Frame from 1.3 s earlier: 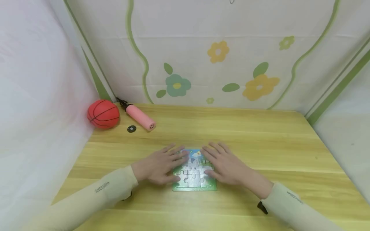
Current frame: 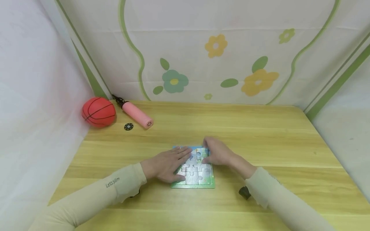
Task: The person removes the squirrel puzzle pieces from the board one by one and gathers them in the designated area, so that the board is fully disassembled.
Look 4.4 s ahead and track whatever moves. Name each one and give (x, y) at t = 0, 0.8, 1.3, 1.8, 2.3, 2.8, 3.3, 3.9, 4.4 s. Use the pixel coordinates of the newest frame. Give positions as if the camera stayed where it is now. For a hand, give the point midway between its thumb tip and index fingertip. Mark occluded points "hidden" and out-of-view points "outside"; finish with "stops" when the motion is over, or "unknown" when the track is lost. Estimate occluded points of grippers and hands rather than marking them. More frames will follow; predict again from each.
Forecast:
puzzle piece with sun and green trees: (203, 154) (217, 148) (255, 152) stops
right hand: (202, 156) (214, 151) (254, 153) (256, 152) (255, 152) (223, 145) (195, 157) (193, 157) (192, 153)

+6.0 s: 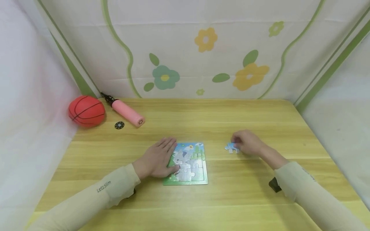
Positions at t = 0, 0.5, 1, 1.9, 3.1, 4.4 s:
puzzle piece with green treetop and sky: (177, 152) (177, 152) (177, 152) (174, 152) (209, 143) (212, 150)
right hand: (234, 146) (215, 140) (179, 153) (174, 158) (209, 143) (208, 146)

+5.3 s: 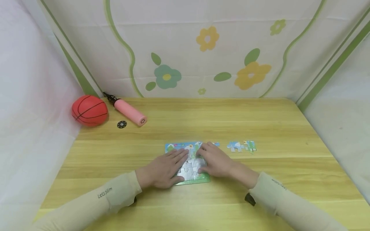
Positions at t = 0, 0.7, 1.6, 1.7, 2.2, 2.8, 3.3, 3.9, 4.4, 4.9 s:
puzzle piece with squirrel tail top: (198, 162) (197, 161) (201, 164) (207, 162) (248, 162) (254, 164) stops
left hand: (186, 168) (187, 168) (186, 168) (186, 168) (187, 168) (187, 168) (187, 168) (179, 163) stops
right hand: (197, 166) (195, 165) (203, 166) (212, 165) (252, 165) (253, 163) (248, 158) (193, 156) (185, 164) (184, 163)

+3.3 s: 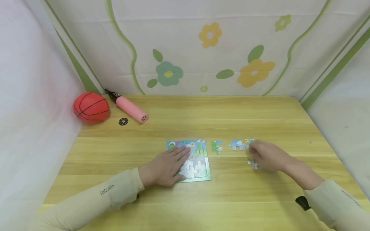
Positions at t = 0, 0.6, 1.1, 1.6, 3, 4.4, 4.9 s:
puzzle piece with squirrel face: (190, 160) (190, 160) (187, 160) (187, 159) (239, 162) (238, 165) (239, 161)
left hand: (188, 166) (180, 161) stops
right hand: (250, 158) (194, 154) (186, 162) (185, 161) (240, 158) (234, 155) (190, 157)

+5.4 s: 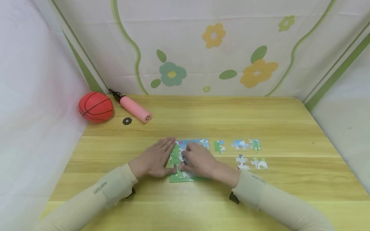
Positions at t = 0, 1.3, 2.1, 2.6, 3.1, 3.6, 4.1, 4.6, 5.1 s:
green puzzle piece with acorn top: (180, 160) (178, 160) (186, 156) (218, 157) (222, 165) stops
right hand: (181, 167) (180, 165) (189, 159) (221, 157) (225, 164) (224, 163) (218, 161) (202, 171) (200, 171)

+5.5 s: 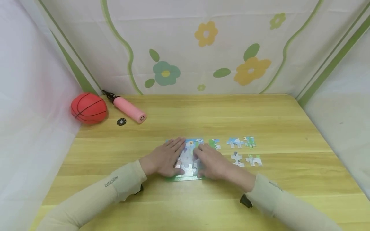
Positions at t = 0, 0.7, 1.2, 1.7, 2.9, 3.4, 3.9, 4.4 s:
white and green corner puzzle piece: (198, 167) (210, 168) (248, 181) (266, 184) stops
right hand: (196, 170) (207, 172) (246, 181) (262, 184) (220, 162) (185, 172) stops

